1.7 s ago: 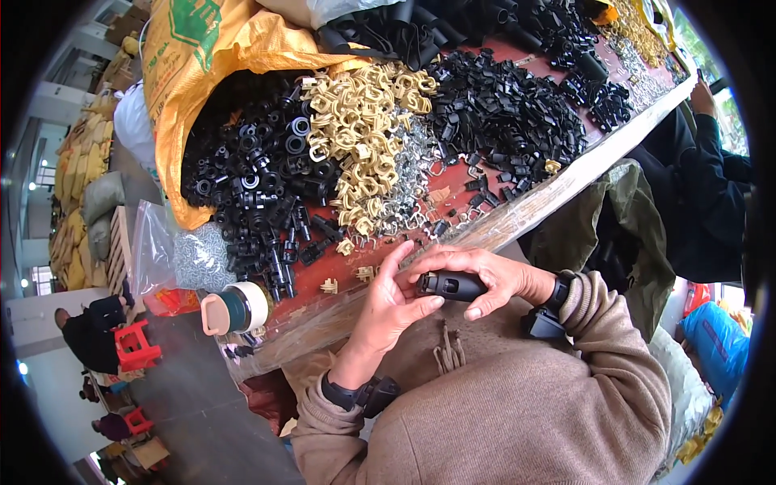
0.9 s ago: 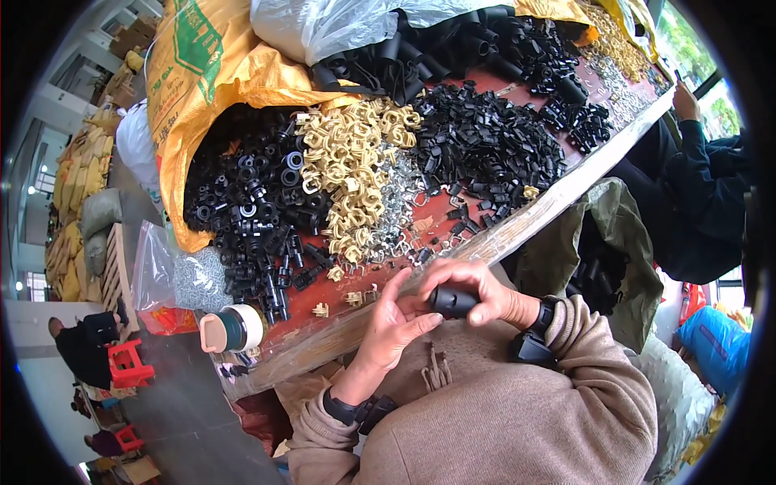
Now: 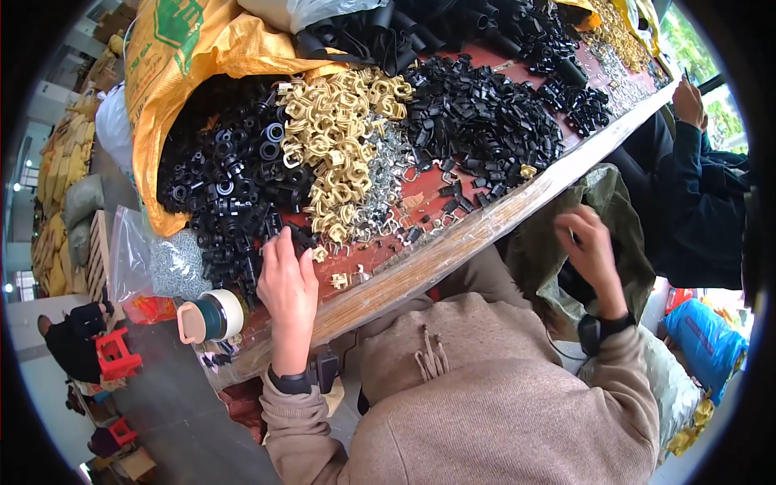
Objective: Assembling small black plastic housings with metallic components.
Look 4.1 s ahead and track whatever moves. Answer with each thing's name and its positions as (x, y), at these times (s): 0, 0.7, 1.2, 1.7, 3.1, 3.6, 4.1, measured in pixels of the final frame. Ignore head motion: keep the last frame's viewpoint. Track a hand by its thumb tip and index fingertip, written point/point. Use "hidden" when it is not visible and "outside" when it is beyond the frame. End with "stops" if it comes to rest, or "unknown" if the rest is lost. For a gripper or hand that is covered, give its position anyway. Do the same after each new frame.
black plastic inner core with stem: (289, 259) (291, 260) (320, 272) (363, 261) (392, 268) (401, 271) (390, 261)
left hand: (306, 252)/(287, 228) (297, 263)/(286, 239) (310, 267)/(320, 239) (360, 255)/(370, 234) (388, 279)/(405, 267) (401, 283)/(417, 271) (385, 273)/(400, 264)
right hand: (563, 234)/(563, 226) (432, 211)/(426, 205) (430, 212)/(421, 203) (410, 253)/(417, 247) (410, 286)/(409, 280) (415, 288)/(420, 280) (419, 217)/(422, 209)

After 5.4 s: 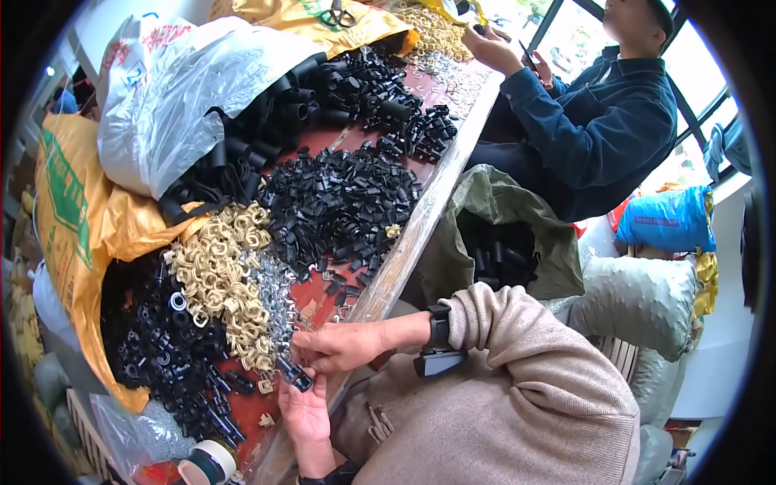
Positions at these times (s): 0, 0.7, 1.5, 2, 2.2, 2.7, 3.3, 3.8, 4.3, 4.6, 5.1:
black plastic inner core with stem: (293, 373) (288, 387) (312, 373) (314, 370) (319, 371) (295, 394) (268, 392) (283, 376) (287, 377) (296, 380) (305, 383)
beige plastic locking ring: hidden hidden hidden hidden hidden hidden (282, 361) (308, 372) (305, 366) (306, 382) (309, 390)
left hand: (292, 389)/(290, 363) (279, 398)/(288, 374) (308, 389)/(311, 370) (314, 388)/(317, 370) (322, 388)/(324, 369) (296, 408)/(303, 394) (269, 405)/(271, 392) (279, 393)/(288, 370) (286, 392)/(288, 377) (297, 395)/(297, 378) (310, 396)/(310, 383)
right hand: (312, 367)/(304, 355) (309, 380)/(311, 379) (318, 371)/(326, 371) (331, 377)/(332, 372) (336, 380)/(337, 374) (326, 383)/(327, 370) (288, 367)/(283, 360) (308, 375)/(306, 368) (309, 367)/(309, 363) (306, 373)/(307, 371) (308, 380)/(310, 381)

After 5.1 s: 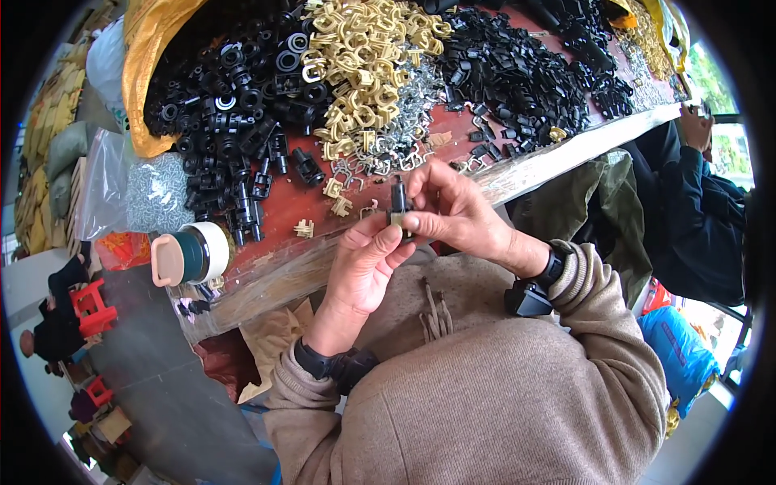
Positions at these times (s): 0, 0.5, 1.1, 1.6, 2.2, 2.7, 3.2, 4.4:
black plastic inner core with stem: (400, 209) (381, 194) (410, 199) (418, 200) (439, 201) (393, 192) (387, 195) (411, 207)
beige plastic locking ring: (399, 219) (383, 205) (414, 212) (420, 216) (402, 209) (390, 205) (384, 208) hidden
small black plastic button: hidden (479, 112) (431, 210) (428, 205) hidden hidden hidden hidden
black cylindrical outer sleeve: hidden hidden hidden hidden hidden hidden (467, 16) (449, 205)
left hand: (391, 227)/(399, 213) (370, 205)/(384, 197) (399, 216)/(408, 195) (408, 221)/(417, 199) (426, 221)/(440, 210) (382, 202)/(397, 196) (377, 204)/(386, 188) (424, 211)/(414, 188)
right hand: (415, 205)/(410, 209) (480, 138)/(480, 131) (444, 209)/(431, 186) (440, 228)/(437, 215) (438, 237)/(433, 207) (464, 16)/(458, 5) (480, 29)/(477, 6) (438, 239)/(438, 198)

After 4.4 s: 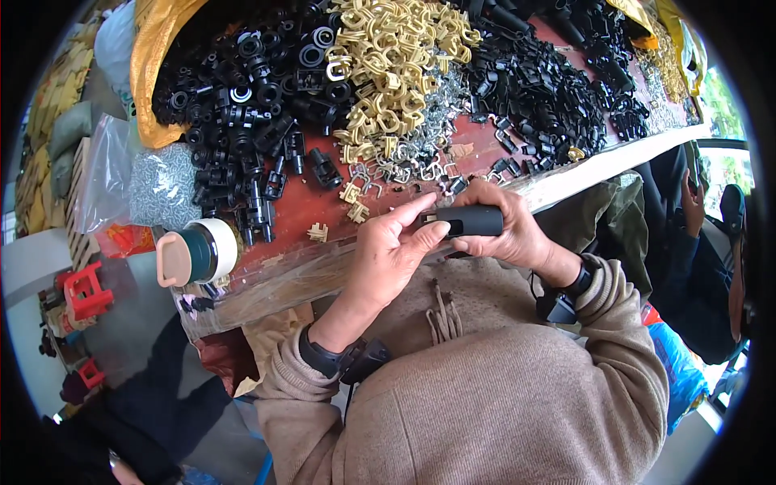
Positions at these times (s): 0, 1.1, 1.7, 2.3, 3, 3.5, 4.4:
black plastic inner core with stem: (430, 219) (449, 221) hidden hidden hidden hidden hidden
black plastic inner core with stem: (324, 169) (324, 169) (324, 169) (328, 174) (292, 210) (391, 209) (441, 228)
black cylindrical outer sleeve: (469, 221) (481, 240) hidden hidden hidden hidden hidden
left hand: (444, 226)/(434, 199) (460, 251)/(440, 185) (341, 208)/(318, 175) (337, 189)/(325, 183) (325, 198)/(304, 177) (393, 210)/(402, 188) (430, 243)/(443, 228)
right hand: (456, 254)/(458, 212) (525, 246)/(442, 185) (636, 212)/(641, 207) (626, 472)/outside (490, 135)/(494, 128) (491, 132)/(497, 131) (454, 253)/(461, 246)

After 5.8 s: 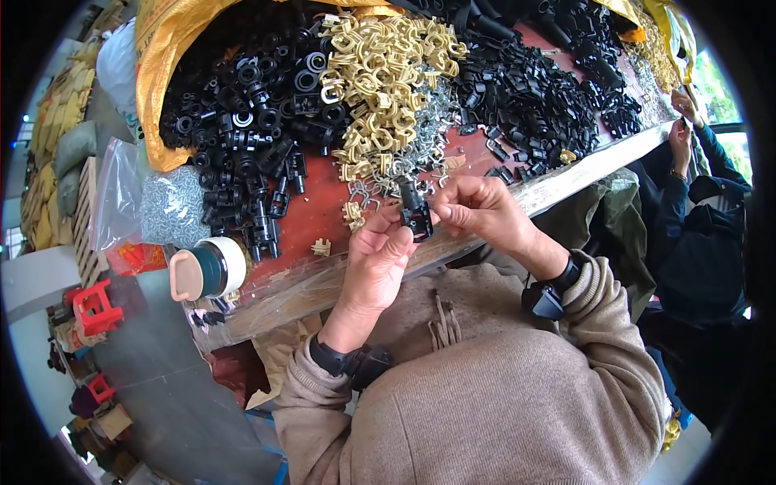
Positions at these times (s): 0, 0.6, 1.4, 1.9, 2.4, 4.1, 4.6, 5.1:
black plastic inner core with stem: (415, 211) (426, 216) (432, 217) (432, 219) (394, 216) (425, 214) (426, 215) (408, 205)
beige plastic locking ring: hidden hidden hidden hidden hidden (433, 231) (425, 226) (408, 217)
small metal spring clip: (432, 209) (430, 231) (434, 231) hidden hidden hidden hidden hidden
left hand: (402, 232)/(409, 208) (408, 232)/(424, 214) (421, 236)/(431, 217) (420, 239)/(431, 220) (386, 233)/(395, 216) (413, 238)/(423, 220) (414, 233)/(424, 222) (398, 218)/(410, 209)
right hand: (441, 212)/(441, 212) (441, 232)/(445, 226) (450, 234)/(445, 229) (452, 244)/(446, 237) (434, 223)/(434, 204) (446, 229)/(444, 221) (437, 225)/(436, 209) (505, 149)/(503, 145)

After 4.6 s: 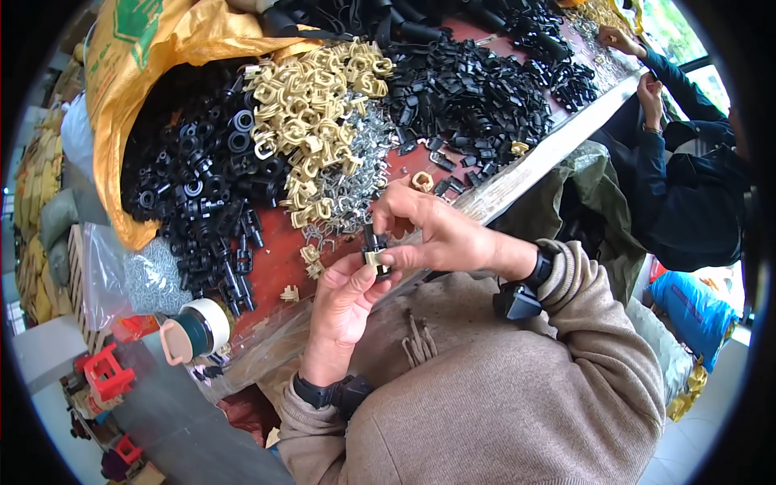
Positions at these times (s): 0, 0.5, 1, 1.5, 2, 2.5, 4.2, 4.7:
black plastic inner core with stem: (375, 249) (358, 240) (375, 237) (383, 245) (400, 236) (374, 230) (379, 250) (379, 263)
beige plastic locking ring: (376, 259) (360, 252) (378, 248) (384, 258) (377, 251) (370, 244) hidden hidden
small black plastic button: hidden (436, 154) (407, 240) (389, 242) hidden hidden hidden hidden
black cylindrical outer sleeve: hidden hidden hidden hidden hidden (413, 34) (411, 244) (417, 268)
left hand: (367, 268)/(377, 254) (349, 256)/(362, 243) (371, 254)/(379, 234) unknown
right hand: (384, 258)/(383, 240) (452, 156)/(450, 152) (418, 236)/(405, 236) (397, 257)/(392, 239) (406, 263)/(401, 241) (423, 44)/(428, 33) (419, 251)/(403, 223) (422, 309)/(372, 234)

